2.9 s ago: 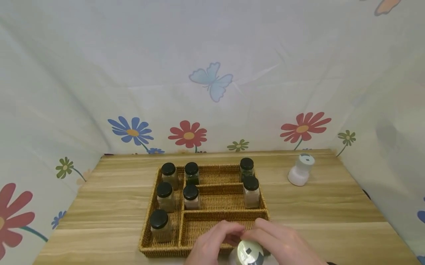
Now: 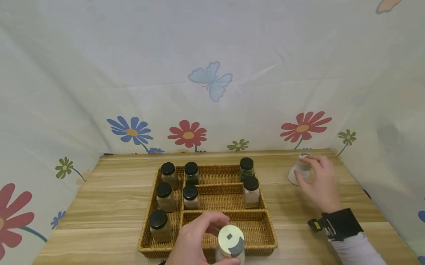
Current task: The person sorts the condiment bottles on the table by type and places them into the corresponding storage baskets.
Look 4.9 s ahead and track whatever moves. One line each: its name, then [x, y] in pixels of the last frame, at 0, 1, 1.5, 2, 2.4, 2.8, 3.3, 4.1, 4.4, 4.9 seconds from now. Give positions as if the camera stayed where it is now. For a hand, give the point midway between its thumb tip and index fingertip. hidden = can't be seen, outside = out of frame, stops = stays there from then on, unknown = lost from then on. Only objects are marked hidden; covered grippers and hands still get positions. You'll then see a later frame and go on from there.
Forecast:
white shaker with pale green lid: [230, 247] [202, 215] [195, 219] [195, 224] [195, 227] stops
left hand: [237, 235] [210, 203] [204, 207] [204, 214] [205, 218] [205, 220] [203, 222] stops

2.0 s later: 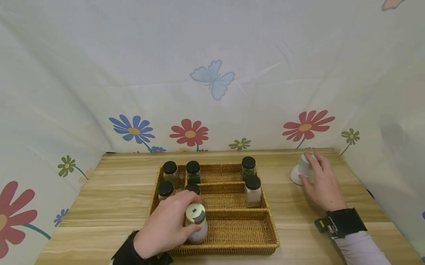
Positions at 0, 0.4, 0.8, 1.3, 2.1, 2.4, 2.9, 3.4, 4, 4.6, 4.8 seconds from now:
white shaker with pale blue lid: [301, 169] [301, 169] [301, 169] [301, 169] [301, 169] [302, 170] [303, 170] [304, 170] [301, 171] [298, 174] [297, 177]
left hand: [206, 213] [207, 217] [206, 219] [204, 221] [204, 221] [204, 221] [204, 222] [205, 220] stops

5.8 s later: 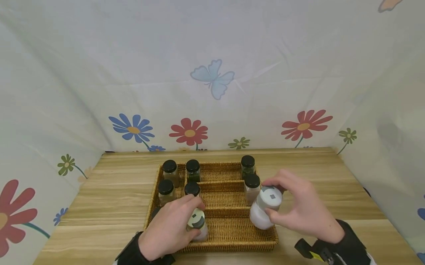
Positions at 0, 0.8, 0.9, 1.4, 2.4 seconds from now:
white shaker with pale blue lid: [266, 208] [258, 220] [258, 221] [258, 222] hidden
right hand: [265, 197] [258, 213] stops

